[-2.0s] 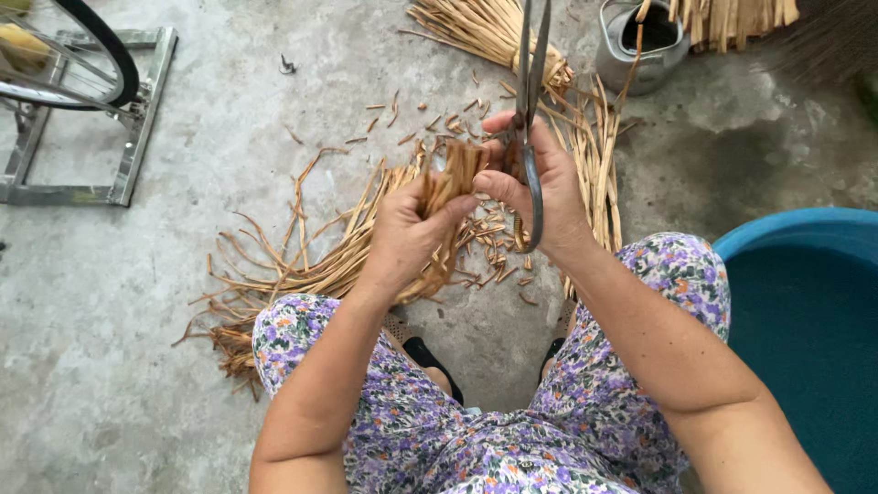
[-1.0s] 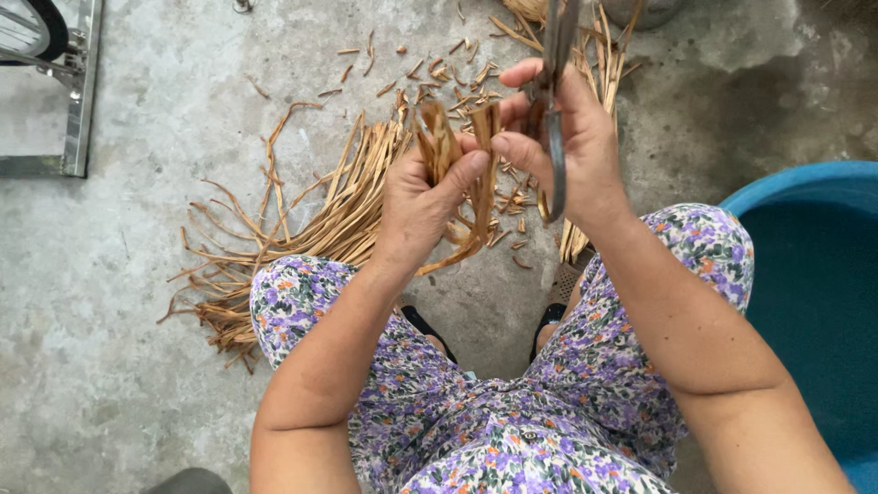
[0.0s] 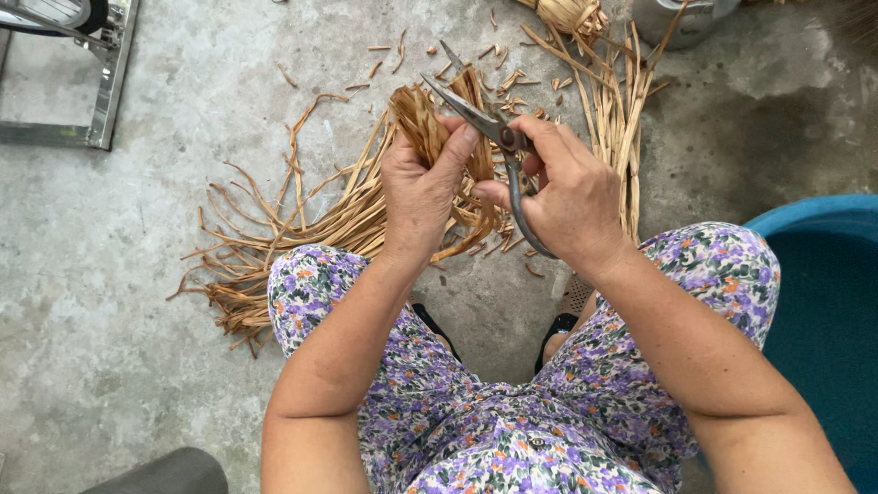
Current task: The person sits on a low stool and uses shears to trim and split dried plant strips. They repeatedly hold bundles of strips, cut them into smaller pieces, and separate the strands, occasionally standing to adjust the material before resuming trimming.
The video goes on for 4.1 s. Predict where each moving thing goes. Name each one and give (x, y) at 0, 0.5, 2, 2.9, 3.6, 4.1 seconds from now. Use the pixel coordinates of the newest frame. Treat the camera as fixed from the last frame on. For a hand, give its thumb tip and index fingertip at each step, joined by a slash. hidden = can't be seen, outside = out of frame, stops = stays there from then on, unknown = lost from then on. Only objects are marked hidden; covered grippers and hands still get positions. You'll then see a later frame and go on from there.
large metal shears: (506, 139) (508, 132) (499, 138) (535, 119) (524, 157) (536, 145)
bunch of dried plant strips: (439, 144) (441, 148) (436, 149) (455, 159) (422, 160) (414, 163)
left hand: (468, 132)/(466, 128) (463, 129)/(464, 125) (455, 126)/(460, 124) (480, 149)/(481, 134) (452, 145)/(457, 138) (442, 154)/(443, 152)
right hand: (477, 193)/(514, 123) (476, 194)/(510, 115) (470, 192)/(503, 132) (486, 159)/(508, 124) (506, 210)/(508, 150) (516, 187)/(523, 165)

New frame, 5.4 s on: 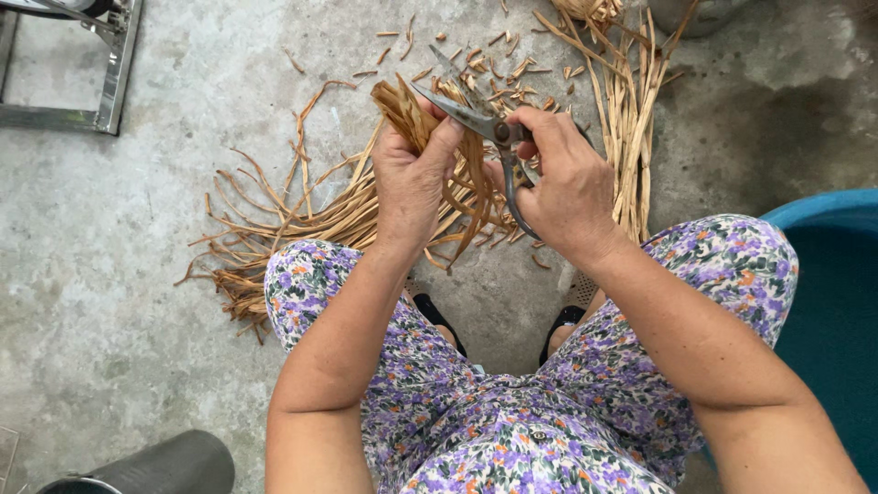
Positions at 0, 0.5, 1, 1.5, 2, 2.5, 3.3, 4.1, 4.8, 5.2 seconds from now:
large metal shears: (501, 133) (498, 132) (498, 132) (542, 104) (533, 117) (545, 87) (565, 104) (532, 169) (518, 166) (517, 167)
bunch of dried plant strips: (428, 144) (430, 140) (429, 139) (460, 145) (490, 163) (494, 173) (477, 167) (461, 164) stops
left hand: (454, 121)/(449, 118) (451, 114)/(449, 110) (455, 118)/(454, 112) (490, 136)/(500, 113) (500, 161)/(511, 151) (483, 140)/(489, 147) (513, 154)/(496, 137) (492, 148)/(488, 130) (484, 150)/(482, 140) (484, 146)/(486, 133)
right hand: (487, 164)/(513, 117) (483, 169)/(510, 123) (481, 174)/(507, 126) (499, 151)/(517, 110) (503, 148)/(519, 110) (501, 133)/(519, 96) (513, 144)/(536, 101) (500, 210)/(517, 163) (492, 217)/(510, 157) (491, 214)/(504, 174)

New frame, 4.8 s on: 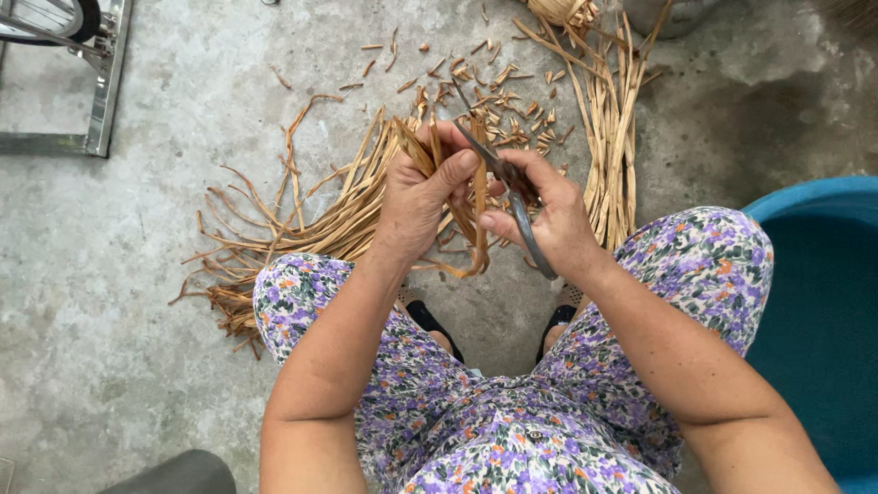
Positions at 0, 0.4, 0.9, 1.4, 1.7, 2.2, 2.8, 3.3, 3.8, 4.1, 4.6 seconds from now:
large metal shears: (503, 170) (502, 171) (510, 150) (614, 139) (504, 188) (481, 306) (542, 185) (547, 171) (544, 167) (579, 132) (577, 112)
bunch of dried plant strips: (446, 176) (446, 171) (440, 159) (589, 118) (449, 208) (400, 209) (396, 183) (402, 184) (417, 190) (417, 198) (412, 208)
left hand: (469, 156)/(467, 146) (468, 152)/(470, 140) (453, 126)/(471, 114) (483, 163)/(537, 215) (402, 107)/(416, 100) (332, 83)/(357, 80) (425, 159)/(442, 168) (434, 169)/(447, 172) (445, 184)/(456, 177) (437, 204)/(451, 196) (424, 212)/(438, 213)
right hand: (480, 221)/(495, 162) (480, 218)/(490, 178) (470, 210)/(490, 157) (556, 123)/(582, 100) (465, 245)/(467, 213) (491, 325)/(467, 302) (527, 225)/(521, 172) (523, 218)/(530, 170) (529, 217)/(537, 183) (563, 172)/(557, 137) (551, 150)/(555, 135)

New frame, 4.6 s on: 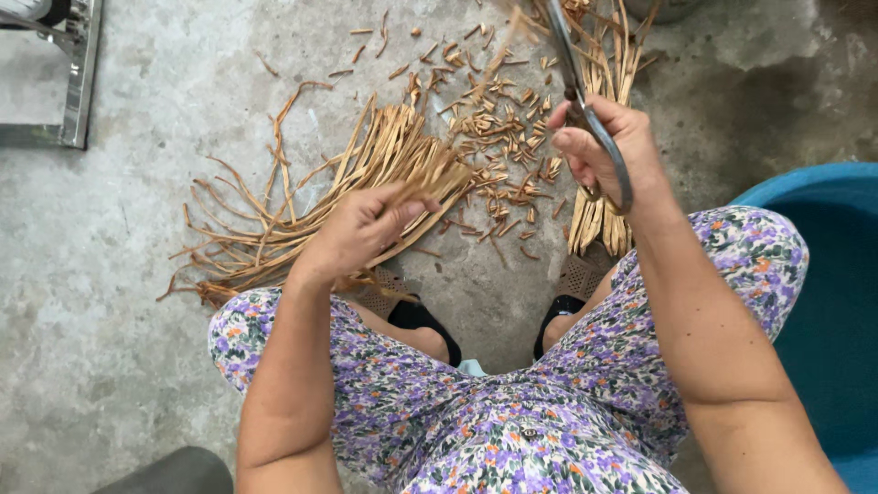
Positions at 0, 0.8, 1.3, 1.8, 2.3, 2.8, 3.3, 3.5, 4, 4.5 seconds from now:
large metal shears: (576, 99) (478, 218) (612, 173) (638, 183) (625, 129) (589, 86) (508, 63) (505, 81) (523, 80) (549, 74)
bunch of dried plant strips: (409, 199) (393, 156) (603, 150) hidden hidden hidden hidden hidden hidden hidden
bunch of dried plant strips: hidden hidden hidden hidden hidden (355, 168) (360, 107) (461, 128) (465, 125) (469, 140)
left hand: (421, 203)/(434, 203) (257, 6)/(293, 13) (394, 95)/(383, 56) (384, 186)/(380, 176) (418, 195)/(408, 182) (386, 166)/(371, 153) (377, 110)/(379, 109) (474, 156)/(479, 151) (478, 150)/(475, 115) (481, 159)/(485, 131)
right hand: (550, 138)/(554, 122) (442, 225)/(454, 200) (594, 154)/(613, 160) (612, 175)/(638, 177) (592, 125)/(616, 126) (554, 87)/(577, 72) (488, 121)/(497, 86) (467, 138)/(481, 81) (482, 139)/(496, 86) (497, 132)/(521, 71)

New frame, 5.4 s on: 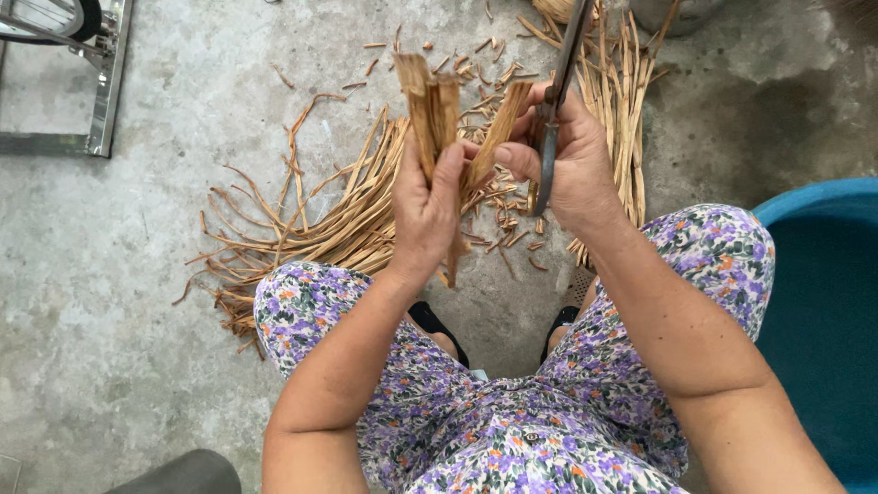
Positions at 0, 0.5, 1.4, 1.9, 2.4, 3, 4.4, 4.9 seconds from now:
large metal shears: (550, 104) (552, 104) (488, 158) (520, 142) (480, 158) (485, 155) (499, 164) (539, 114)
bunch of dried plant strips: (446, 151) (463, 158) (440, 154) (437, 153) (426, 152) (435, 159) (450, 157) (478, 167)
left hand: (454, 150)/(458, 136) (484, 167)/(476, 135) (446, 149)/(460, 140) (437, 145)/(454, 125) (430, 140)/(436, 119) (440, 150)/(449, 134) (463, 151)/(452, 107) (498, 174)/(497, 120)
right hand: (499, 153)/(519, 107) (494, 148)/(519, 113) (457, 202)/(474, 140) (481, 180)/(496, 149) (452, 213)/(482, 157) (450, 213)/(485, 143) (469, 192)/(488, 153) (488, 151)/(506, 115)

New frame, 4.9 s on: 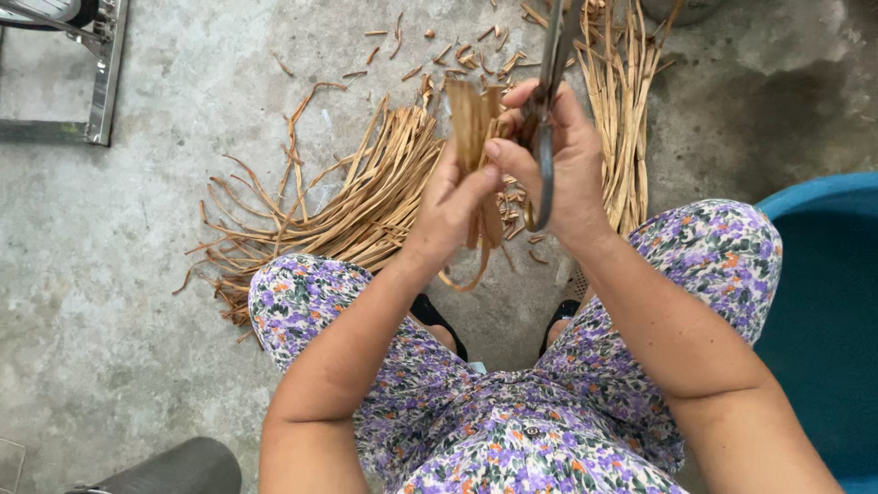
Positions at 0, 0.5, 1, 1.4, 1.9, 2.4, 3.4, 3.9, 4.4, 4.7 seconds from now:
large metal shears: (540, 104) (565, 88) (488, 143) (485, 145) (486, 150) (528, 121) (565, 95) (554, 92) (488, 142) (484, 148)
bunch of dried plant strips: (477, 158) (456, 162) (432, 158) (429, 156) (429, 158) (434, 158) (423, 174) (449, 168) (425, 165) (420, 165)
left hand: (498, 166)/(497, 111) (484, 160)/(479, 148) (461, 143)/(447, 129) (453, 139)/(446, 116) (454, 137)/(446, 117) (455, 135)/(459, 111) (436, 126)/(435, 137) (482, 154)/(476, 137) (449, 134)/(439, 122) (447, 131)/(435, 125)
right hand: (487, 142)/(507, 105) (504, 131)/(528, 88) (460, 199)/(490, 133) (457, 195)/(488, 140) (454, 195)/(486, 148) (482, 159)/(499, 129) (513, 155)/(522, 98) (495, 138)/(517, 87) (459, 199)/(485, 132) (452, 199)/(481, 143)

